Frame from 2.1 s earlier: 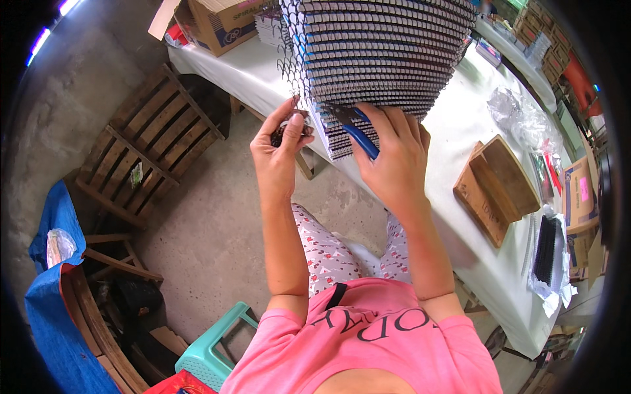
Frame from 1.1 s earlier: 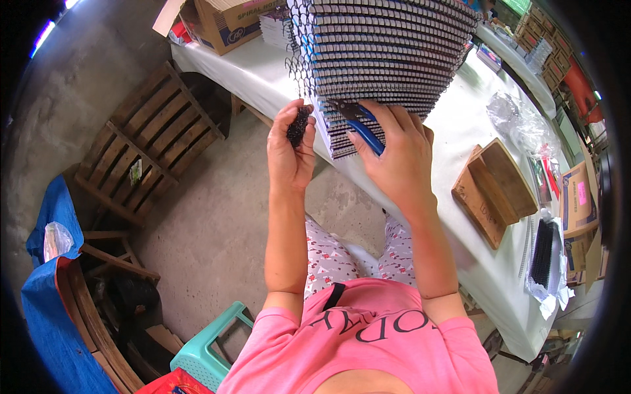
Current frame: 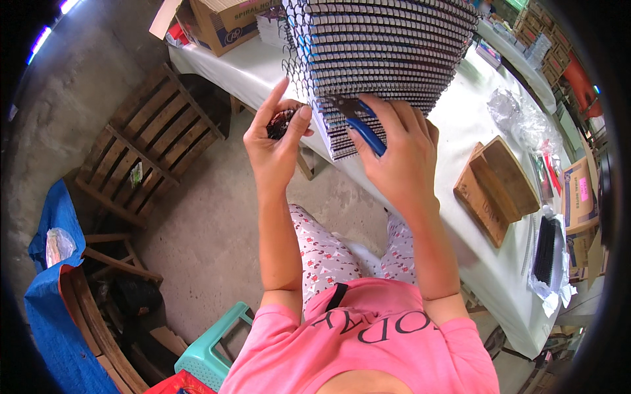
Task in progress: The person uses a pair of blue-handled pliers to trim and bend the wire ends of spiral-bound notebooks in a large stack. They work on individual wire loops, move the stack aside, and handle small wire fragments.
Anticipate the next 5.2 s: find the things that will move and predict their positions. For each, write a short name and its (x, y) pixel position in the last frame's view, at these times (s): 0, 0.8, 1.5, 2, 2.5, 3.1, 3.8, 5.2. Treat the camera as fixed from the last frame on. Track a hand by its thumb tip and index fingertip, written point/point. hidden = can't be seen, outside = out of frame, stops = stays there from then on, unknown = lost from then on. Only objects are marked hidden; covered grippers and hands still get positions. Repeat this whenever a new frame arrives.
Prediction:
blue-handled pliers: (360, 121) (354, 115) (354, 109) (355, 109) (351, 102) (350, 101) (464, 268) (556, 206)
bunch of black wire clippings: (280, 124) (284, 115) (278, 108) (278, 108) (277, 101) (284, 106) (472, 172) hidden
clear plastic bag: (531, 126) (531, 126) (531, 126) (531, 126) (531, 126) (531, 126) (531, 126) (539, 164)
left hand: (307, 108)/(298, 91) (308, 96)/(304, 89) (307, 94)/(305, 81) (312, 87)/(299, 77) (311, 84)/(302, 72) (308, 94)/(296, 80) (486, 185)/(487, 167) (536, 149)/(543, 142)
right hand: (360, 133)/(368, 100) (349, 133)/(353, 101) (350, 124)/(360, 93) (359, 132)/(357, 95) (353, 120)/(364, 86) (355, 119)/(359, 92) (458, 265)/(473, 252) (548, 193)/(548, 191)

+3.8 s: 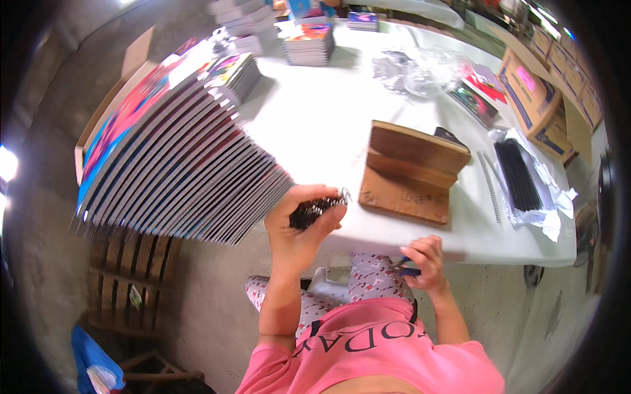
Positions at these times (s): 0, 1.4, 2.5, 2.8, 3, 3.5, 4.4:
blue-handled pliers: (407, 267) (488, 135) (189, 225) (183, 223) (181, 223) (178, 223) (177, 217)
clear plastic bag: (434, 72) (452, 97) (380, 128) stops
left hand: (343, 209)/(331, 192) (436, 88)/(442, 72) (137, 221)/(139, 211) (136, 224)/(140, 216) unknown
right hand: (402, 265)/(407, 249) (469, 131)/(471, 125) (207, 233)/(175, 209) (193, 232)/(181, 209) (188, 234)/(183, 209) (189, 231)/(182, 212) (195, 224)/(176, 203)

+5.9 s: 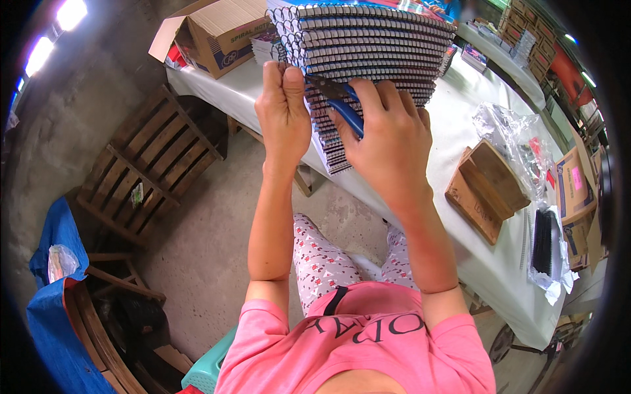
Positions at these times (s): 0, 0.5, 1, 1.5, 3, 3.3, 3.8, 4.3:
blue-handled pliers: (339, 99) (353, 96) (344, 96) (349, 99) (349, 81) (351, 84) (362, 77) (349, 75)
bunch of black wire clippings: hidden hidden (283, 88) hidden (267, 94) (274, 99) (256, 97) hidden
left hand: (295, 67)/(294, 79) (294, 73)/(290, 74) (297, 76)/(292, 75) (263, 91)/(272, 91) (294, 63)/(289, 58) (306, 70)/(289, 61) (246, 86)/(254, 83) (267, 44)/(282, 43)
right hand: (347, 119)/(356, 91) (359, 110)/(368, 80) (345, 112)/(363, 89) (348, 121)/(361, 94) (352, 97)/(369, 72) (352, 103)/(366, 79) (361, 92)/(379, 61) (351, 93)/(368, 59)

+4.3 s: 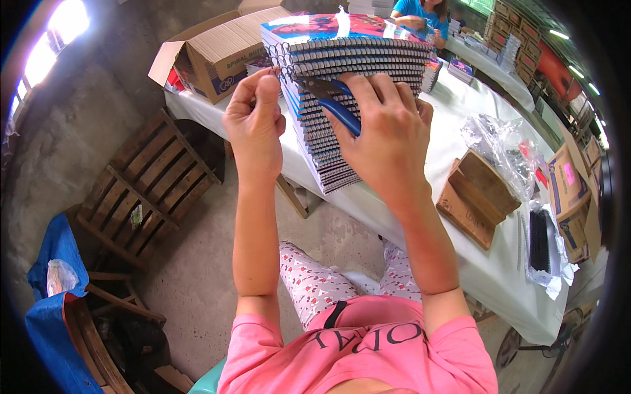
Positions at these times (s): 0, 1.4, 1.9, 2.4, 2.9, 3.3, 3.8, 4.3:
blue-handled pliers: (333, 99) (340, 95) (350, 84) (335, 76) (343, 85) (342, 75) (342, 79) (362, 87)
bunch of black wire clippings: hidden (285, 94) (254, 112) (246, 83) (249, 84) (249, 88) (247, 88) (258, 147)
left hand: (260, 75)/(273, 73) (298, 80)/(282, 75) (237, 85)/(247, 84) (271, 46)/(279, 55) (276, 51)/(270, 49) (275, 56)/(271, 52) (274, 57)/(267, 49) (285, 107)/(264, 79)
right hand: (336, 116)/(349, 84) (355, 114)/(353, 84) (346, 99)/(360, 62) (337, 90)/(351, 56) (343, 100)/(349, 69) (336, 83)/(354, 53) (347, 87)/(349, 62) (350, 106)/(372, 63)

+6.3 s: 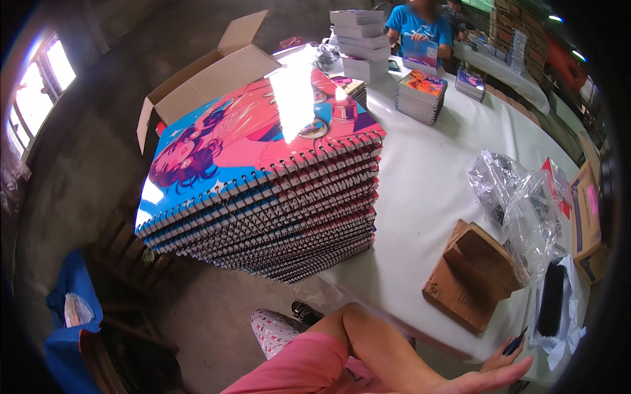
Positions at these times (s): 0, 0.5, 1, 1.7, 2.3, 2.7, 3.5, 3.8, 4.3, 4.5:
blue-handled pliers: (514, 344) (512, 345) (511, 346) (515, 342) (520, 344) (431, 348) (310, 289) (307, 300) (308, 291) (304, 293)
right hand: (509, 346)/(521, 342) (508, 348)/(522, 342) (506, 348)/(520, 340) (511, 342)/(525, 335) (520, 340)/(530, 338) (417, 348)/(437, 326) (311, 299)/(309, 283) (304, 300)/(304, 288) (305, 299)/(306, 281) (302, 300)/(305, 283)

